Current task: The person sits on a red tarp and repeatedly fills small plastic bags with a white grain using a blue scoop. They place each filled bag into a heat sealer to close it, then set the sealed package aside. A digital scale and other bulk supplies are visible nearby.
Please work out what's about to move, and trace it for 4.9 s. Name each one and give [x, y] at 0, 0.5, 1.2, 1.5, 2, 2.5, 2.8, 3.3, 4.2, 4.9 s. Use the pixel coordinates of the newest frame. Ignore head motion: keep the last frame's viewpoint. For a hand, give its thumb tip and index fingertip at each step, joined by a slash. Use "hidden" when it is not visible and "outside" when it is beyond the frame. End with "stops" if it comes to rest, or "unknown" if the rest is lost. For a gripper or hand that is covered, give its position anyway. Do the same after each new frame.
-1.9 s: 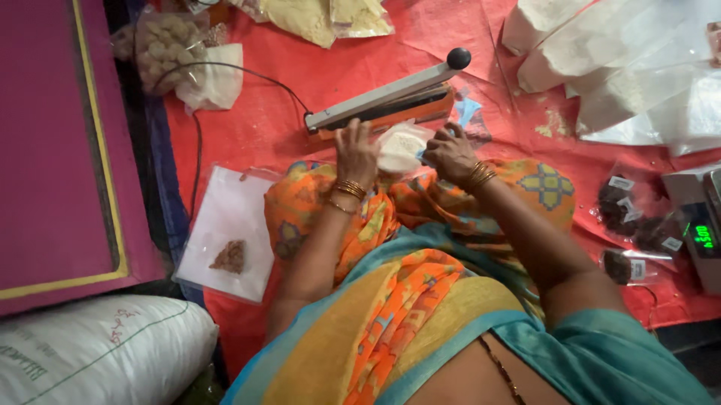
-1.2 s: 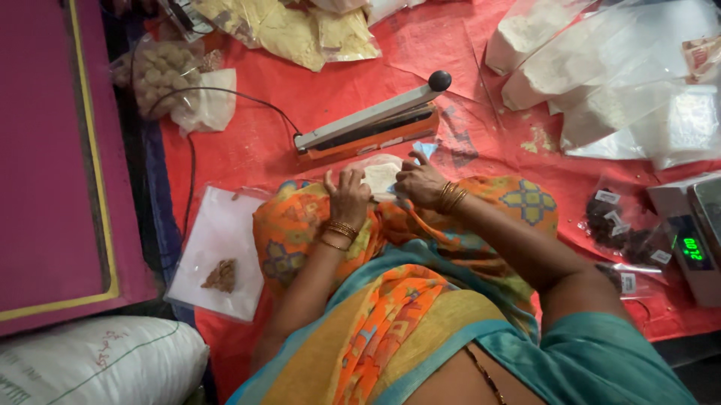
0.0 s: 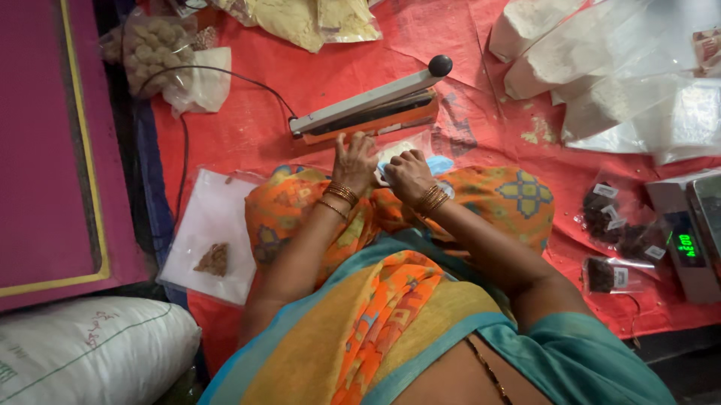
light blue cloth: [434, 165] [448, 144] [440, 117] [446, 129] [430, 156] [439, 134] [446, 120] [430, 166] [442, 131] [423, 160]
left hand: [372, 162]/[373, 158] [369, 170]/[372, 169] [373, 168]/[373, 166] [379, 129]/[376, 128] [370, 170]/[369, 173] [367, 173]/[366, 171] [371, 136]/[375, 122] [379, 142]/[379, 143] [365, 163]/[364, 160] [362, 175]/[364, 176]
right hand: [387, 178]/[389, 175] [419, 184]/[414, 180] [423, 158]/[421, 159] [418, 161]/[415, 161] [389, 182]/[389, 179] [419, 173]/[415, 173] [424, 153]/[420, 155] [381, 177]/[380, 172] [418, 170]/[415, 167] [385, 185]/[383, 185]

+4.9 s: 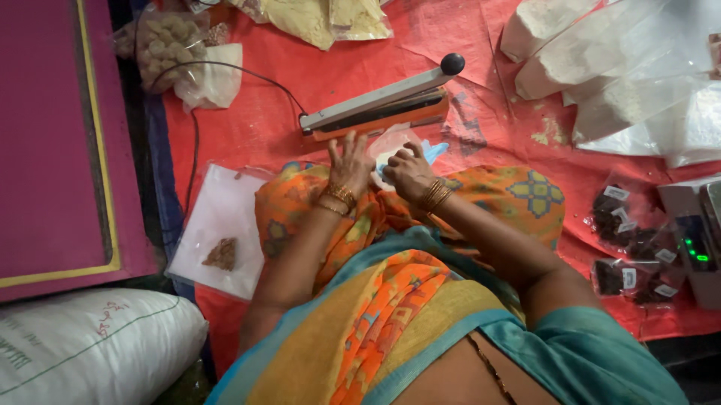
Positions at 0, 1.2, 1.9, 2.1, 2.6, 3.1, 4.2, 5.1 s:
light blue cloth: [429, 152] [447, 108] [438, 102] [440, 99] [502, 110] [472, 146] stops
left hand: [367, 166]/[369, 167] [376, 131]/[374, 130] [367, 156]/[364, 155] [369, 162]/[366, 158] [362, 168]/[351, 132] [374, 164]/[373, 148] [371, 136]/[371, 141] [368, 140]/[370, 148]
right hand: [391, 177]/[388, 177] [432, 143]/[427, 146] [424, 143]/[426, 143] [429, 141]/[430, 140] [455, 146]/[459, 124] [420, 166]/[419, 150] [427, 130]/[426, 131] [430, 120]/[431, 120]

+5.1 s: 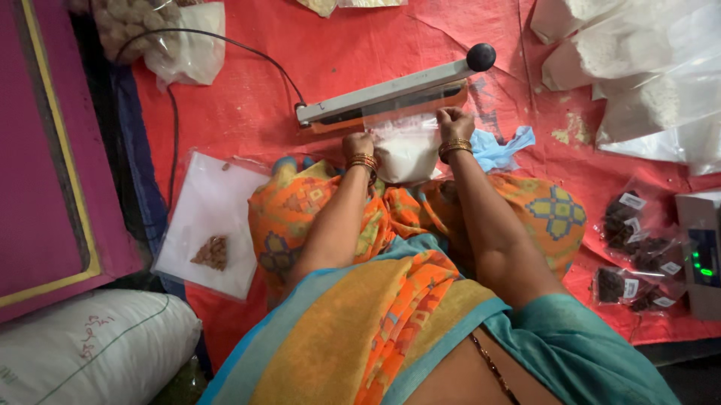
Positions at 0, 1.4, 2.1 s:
right hand: [440, 111]/[441, 111] [470, 47]/[469, 51] [467, 48]/[468, 53]

